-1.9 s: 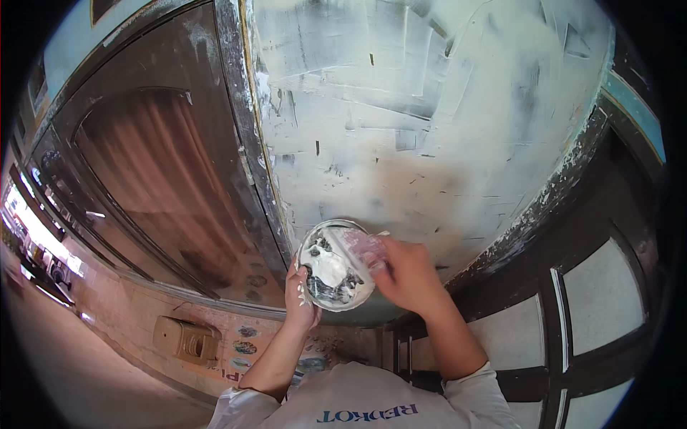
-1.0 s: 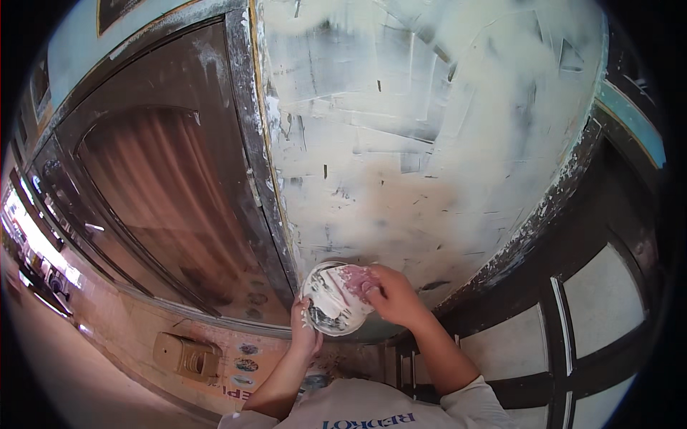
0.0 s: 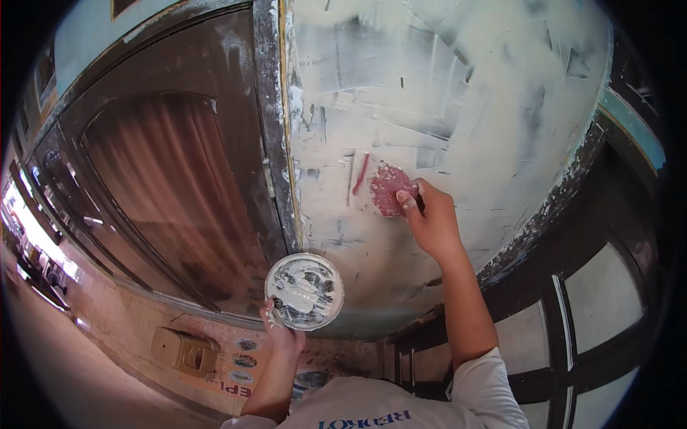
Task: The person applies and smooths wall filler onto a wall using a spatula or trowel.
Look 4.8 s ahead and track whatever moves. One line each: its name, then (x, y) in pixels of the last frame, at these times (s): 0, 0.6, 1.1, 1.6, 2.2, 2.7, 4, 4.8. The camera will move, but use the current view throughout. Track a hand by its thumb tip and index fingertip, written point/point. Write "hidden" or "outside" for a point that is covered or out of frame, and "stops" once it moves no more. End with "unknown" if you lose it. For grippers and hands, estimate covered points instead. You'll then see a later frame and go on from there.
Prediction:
round plastic lid with wall filler: (304, 291) (309, 285) (333, 285) (349, 285) (369, 286) (363, 287) (375, 278) (372, 286)
red putty spatula: (383, 188) (368, 258) (364, 286) (398, 258) (441, 218) (470, 114) (476, 23) (443, 192)
left hand: (268, 299)/(282, 284) (271, 293)/(283, 277) (295, 283)/(313, 269) (304, 284)/(327, 269) (325, 281)/(348, 268) (322, 289)/(341, 273) (335, 280)/(355, 265) (330, 287)/(350, 272)
right hand: (402, 193)/(412, 201) (397, 260)/(394, 251) (388, 303)/(378, 294) (415, 276)/(417, 270) (470, 225)/(473, 219) (500, 111)/(499, 99) (493, 31)/(509, 14) (467, 204)/(458, 173)

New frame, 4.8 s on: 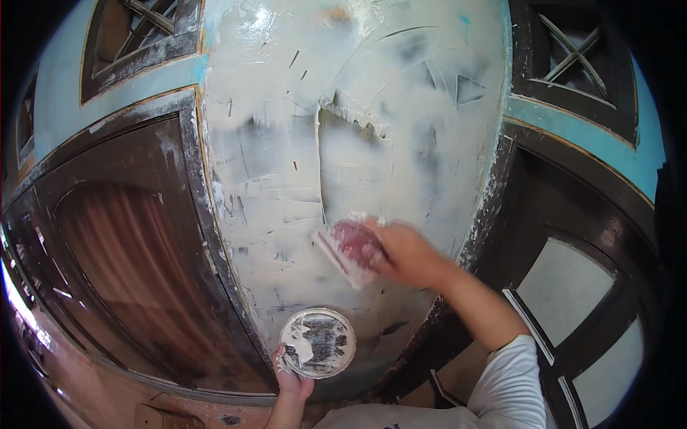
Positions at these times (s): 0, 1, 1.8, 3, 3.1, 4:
round plastic lid with wall filler: (318, 342) (308, 349) (294, 351) (306, 355) (310, 355) (299, 356)
red putty spatula: (350, 250) (361, 323) (370, 130) (383, 292) (379, 300) (349, 241)
left hand: (279, 348)/(295, 333) (272, 353)/(288, 339) (258, 353)/(274, 341) (270, 355)/(286, 344) (275, 355)/(291, 344) (266, 358)/(281, 346)
right hand: (374, 255)/(360, 231) (380, 334)/(377, 322) (363, 174)/(359, 147) (400, 294)/(406, 279) (394, 310)/(402, 284) (375, 236)/(377, 231)

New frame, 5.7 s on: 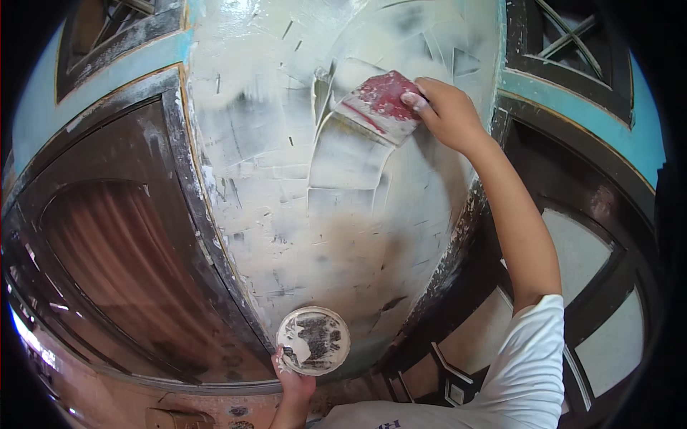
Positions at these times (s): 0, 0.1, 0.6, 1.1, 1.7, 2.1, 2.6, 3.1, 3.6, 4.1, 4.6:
round plastic lid with wall filler: (313, 340) (312, 341) (319, 338) (323, 334) (329, 334) (321, 341) (318, 344) (324, 339) (330, 339) (349, 342) (350, 342)
red putty spatula: (381, 105) (387, 102) (373, 138) (426, 12) (335, 106) (435, 132) (425, 151) (301, 194) (455, 215) (434, 211) (419, 109)
left hand: (278, 348)/(292, 333) (277, 349)/(291, 334) (284, 345)/(298, 330) (287, 343)/(300, 327) (293, 340)/(307, 325) (284, 347)/(298, 332) (283, 348)/(298, 333) (286, 344)/(302, 329) (294, 345)/(309, 330) (314, 352)/(327, 336) (313, 358)/(325, 338)
right hand: (405, 99)/(419, 98) (415, 96)/(425, 99) (406, 117)/(409, 110) (452, 22)/(449, 13) (369, 117)/(374, 107) (446, 144)/(440, 138) (443, 159)/(443, 150) (340, 202)/(340, 192) (469, 231)/(466, 224) (453, 210)/(446, 203) (442, 100)/(441, 89)

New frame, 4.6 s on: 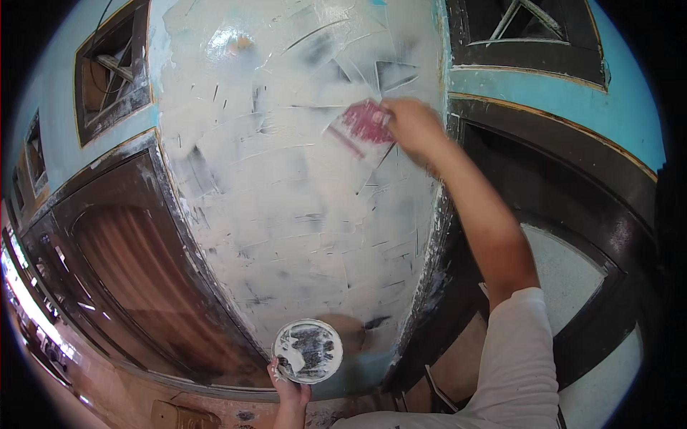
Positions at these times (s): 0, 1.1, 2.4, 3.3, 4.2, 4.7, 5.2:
round plastic lid with wall filler: (308, 351) (285, 326) (302, 352) (299, 341) (303, 350) (295, 365) (273, 367)
red putty spatula: (362, 130) outside (396, 267) (343, 304) (336, 320) (322, 312) (314, 321)
left hand: (271, 358)/(286, 343) (246, 330)/(264, 317) (264, 349)/(283, 341) (265, 346)/(279, 335) (264, 357)/(280, 343) (259, 375)/(274, 362) (243, 377)/(254, 366)
right hand: (383, 116)/(386, 105) outside (403, 280)/(401, 282) (365, 304)/(364, 298) (351, 314)/(342, 307) (340, 314)/(340, 312) (329, 328)/(329, 322)

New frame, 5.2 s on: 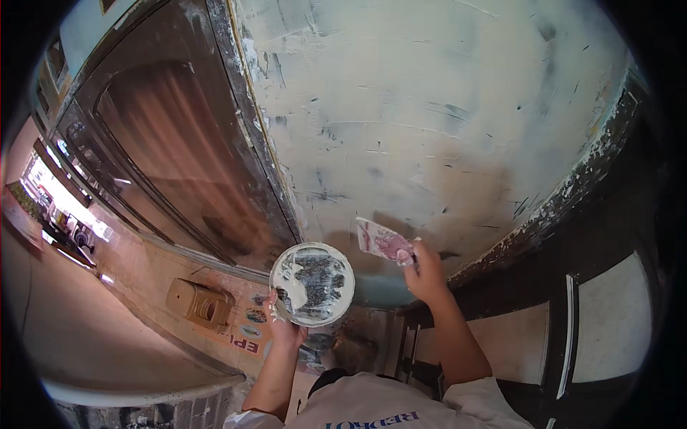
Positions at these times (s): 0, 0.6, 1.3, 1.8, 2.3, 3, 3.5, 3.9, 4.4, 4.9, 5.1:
round plastic lid with wall filler: (312, 284) (304, 271) (321, 284) (322, 282) (335, 284) (318, 298) (295, 288) (271, 287) (275, 283) stops
red putty spatula: (383, 242) (366, 253) (329, 275) (348, 256) (367, 261) (361, 259) (355, 239) (346, 217) (345, 226) (339, 236) (325, 221)
left hand: (273, 291)/(291, 277) (265, 275)/(280, 261) (293, 283)/(301, 267) (282, 280)/(299, 270) (298, 286)/(315, 274) (285, 301)/(300, 289) (262, 289)/(276, 279) (239, 288)/(254, 278) (242, 284)/(258, 274) (242, 285)/(258, 275) (248, 284)/(264, 274)
right hand: (400, 258)/(401, 250) (390, 249)/(384, 240) (352, 277)/(351, 262) (372, 270)/(374, 256) (389, 271)/(380, 270) (380, 271)/(381, 244) (354, 254)/(354, 246) (343, 229)/(344, 224) (345, 235)/(345, 231) (343, 248)/(344, 244) (340, 235)/(345, 228)

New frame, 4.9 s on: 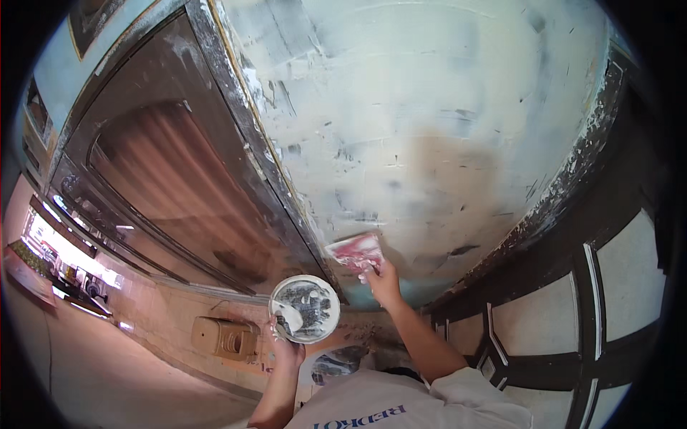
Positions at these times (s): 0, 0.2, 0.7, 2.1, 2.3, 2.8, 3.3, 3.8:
round plastic lid with wall filler: (304, 309) (307, 308) (334, 303) (336, 300) (333, 298) (315, 305) stops
red putty spatula: (357, 252) (342, 240) (370, 244) (365, 282) (379, 268) (371, 249) (370, 252) (382, 258)
left hand: (270, 317)/(284, 304) (275, 315)/(289, 302) (300, 307)/(314, 296) (298, 302)/(314, 290) (296, 301)/(311, 289) (282, 310)/(296, 298) stops
right hand: (364, 263)/(363, 258) (360, 250)/(363, 243) (388, 253)/(390, 243) (392, 290)/(379, 277) (395, 280)/(395, 253) (380, 264)/(380, 251) (377, 260)/(375, 252) (390, 262)/(389, 255)

